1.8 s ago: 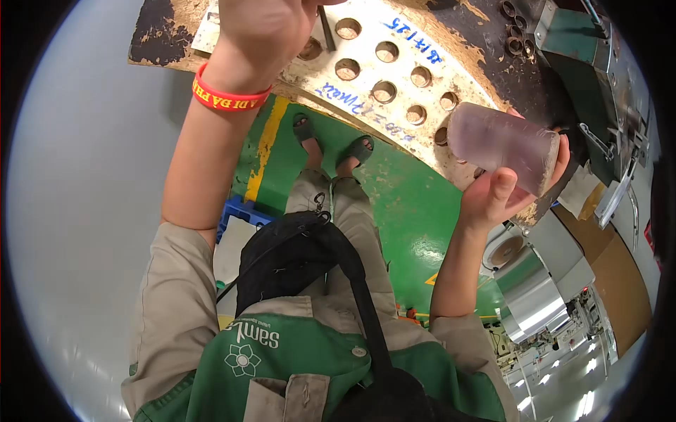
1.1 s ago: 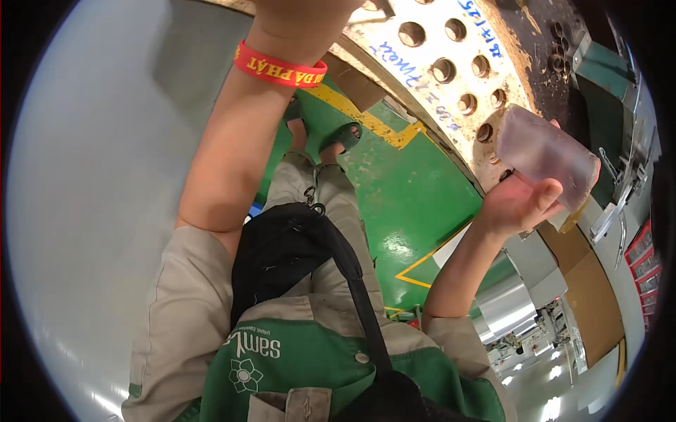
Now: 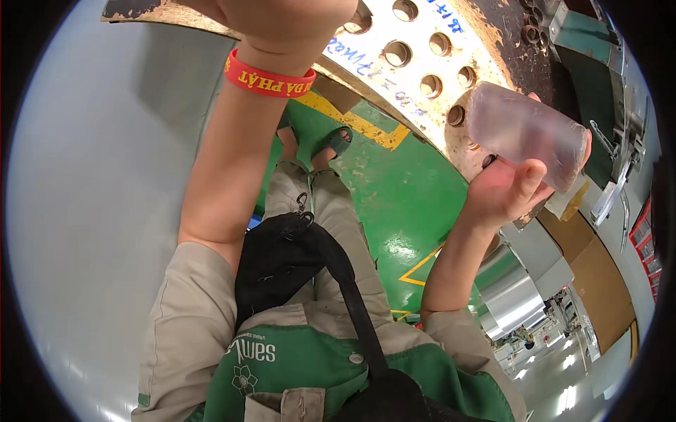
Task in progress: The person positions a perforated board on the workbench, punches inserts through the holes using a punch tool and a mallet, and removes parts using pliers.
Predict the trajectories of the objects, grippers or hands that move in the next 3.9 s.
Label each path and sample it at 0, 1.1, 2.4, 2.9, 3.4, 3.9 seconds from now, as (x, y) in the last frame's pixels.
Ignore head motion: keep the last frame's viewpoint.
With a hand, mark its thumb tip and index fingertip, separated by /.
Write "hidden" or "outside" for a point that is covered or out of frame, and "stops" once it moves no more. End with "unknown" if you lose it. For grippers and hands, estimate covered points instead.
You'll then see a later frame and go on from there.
wooden-handled punch tool: hidden hidden (157, 7) (159, 38) (480, 28) (491, 122)
translucent cylindrical mallet: (527, 135) hidden (563, 78) (528, 38) (576, 48) (541, 44)

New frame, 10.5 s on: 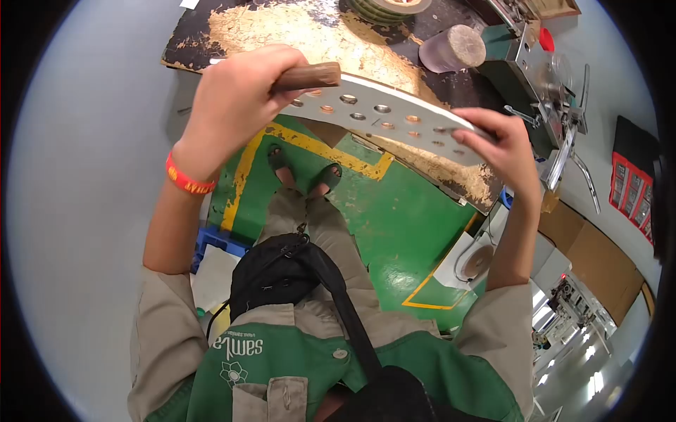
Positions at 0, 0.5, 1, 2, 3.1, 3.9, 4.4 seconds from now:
white perforated board: (357, 109) (354, 87) stops
wooden-handled punch tool: (277, 80) (384, 189) (428, 135) (417, 143) (406, 141) (382, 158) (383, 150)
translucent cylindrical mallet: (452, 50) (452, 50) (452, 50) (452, 50) (452, 50) (452, 50) (470, 252)
left hand: (296, 84)/(297, 67) (398, 184)/(396, 167) (447, 145)/(452, 126) (421, 155)/(419, 142) (412, 161)/(402, 146) (375, 169)/(378, 157) (385, 159)/(383, 152)
right hand: (456, 134)/(450, 114) (383, 213)/(400, 166) (427, 178)/(458, 141) (450, 156)/(464, 165) (416, 169)/(448, 149) (445, 71)/(513, 47) (480, 315)/(528, 288)

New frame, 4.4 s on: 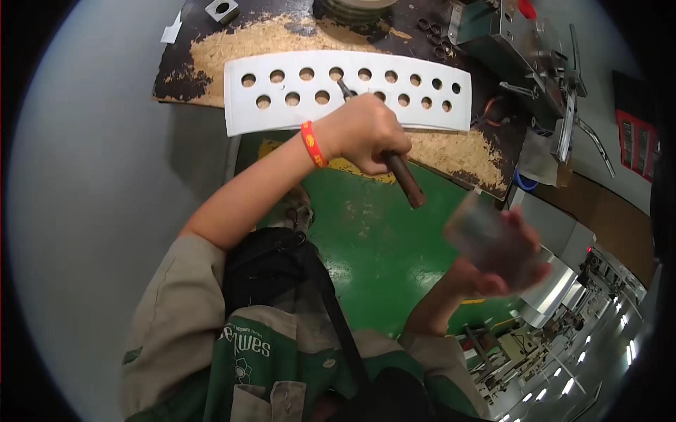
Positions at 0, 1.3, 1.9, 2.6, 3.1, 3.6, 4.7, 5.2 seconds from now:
white perforated board: (352, 88) (352, 88) (352, 88) (352, 88) (352, 88) (308, 78) (287, 71) (287, 71)
wooden-handled punch tool: (386, 151) (375, 86) (363, 70) (335, 45) (342, 140) (255, 54) outside (235, 19)
translucent cylindrical mallet: (492, 241) (524, 286) (546, 328) (607, 359) (505, 148) (452, 77) (412, 49) (411, 49)
left hand: (389, 159)/(386, 153) (384, 102)/(369, 95) (376, 86)/(368, 80) (356, 60)/(357, 51) (350, 142)/(345, 131) (279, 68)/(253, 59) outside outside
right hand: (510, 306)/(557, 268) (493, 365)/(567, 326) (498, 411)/(573, 366) unknown

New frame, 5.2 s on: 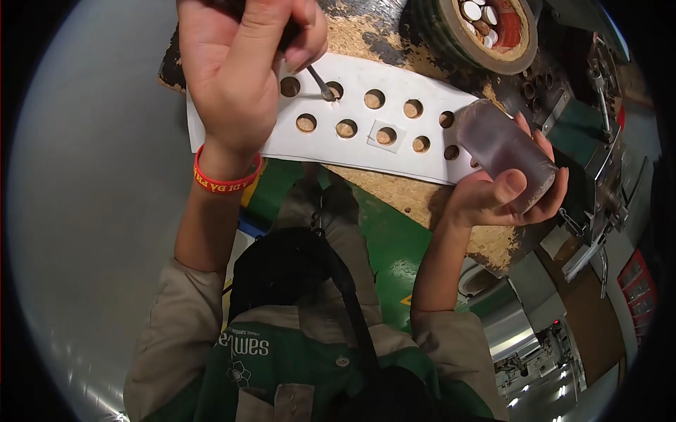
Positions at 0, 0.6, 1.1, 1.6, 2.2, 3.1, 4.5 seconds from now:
white perforated board: (343, 113) (343, 113) (343, 113) (343, 113) (343, 113) (335, 120) (362, 148)
wooden-handled punch tool: (285, 37) (316, 59) (342, 31) (367, 6) (383, 89) (180, 120) (209, 214)
translucent cylindrical mallet: (506, 155) (508, 153) (508, 153) hidden hidden outside outside
left hand: outside outside (363, 39)/outside (418, 22)/outside (464, 125)/(436, 48) (245, 141)/(189, 115) (239, 186)/(224, 215)

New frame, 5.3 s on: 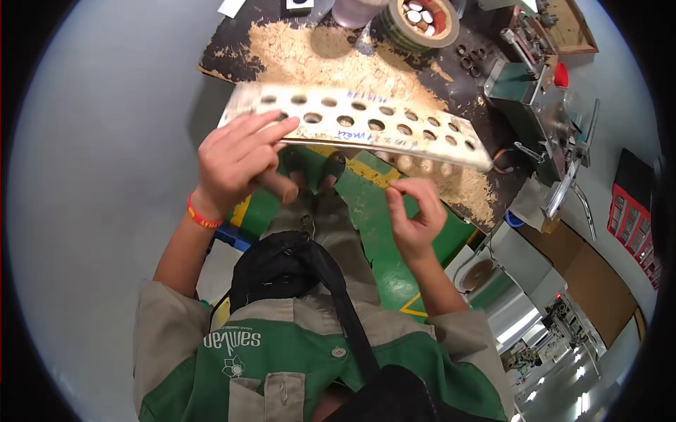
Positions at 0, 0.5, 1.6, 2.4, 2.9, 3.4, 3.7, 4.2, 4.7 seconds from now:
white perforated board: (354, 118) (279, 73) (382, 98) stops
wooden-handled punch tool: (262, 178) (250, 233) (468, 115) (459, 111) (464, 117) (460, 122) (456, 121) (431, 104) (442, 101)
left hand: (282, 141)/(257, 158) (288, 225)/(269, 234) (366, 95)/(372, 80) (381, 88)/(387, 79) stops
right hand: (383, 188)/(391, 177) (395, 163)/(397, 130) (482, 117)/(492, 106) (463, 109)/(475, 95) (511, 121)/(501, 124) (450, 105)/(466, 119) (439, 104)/(459, 116) (441, 68)/(461, 84) (449, 70)/(466, 91)

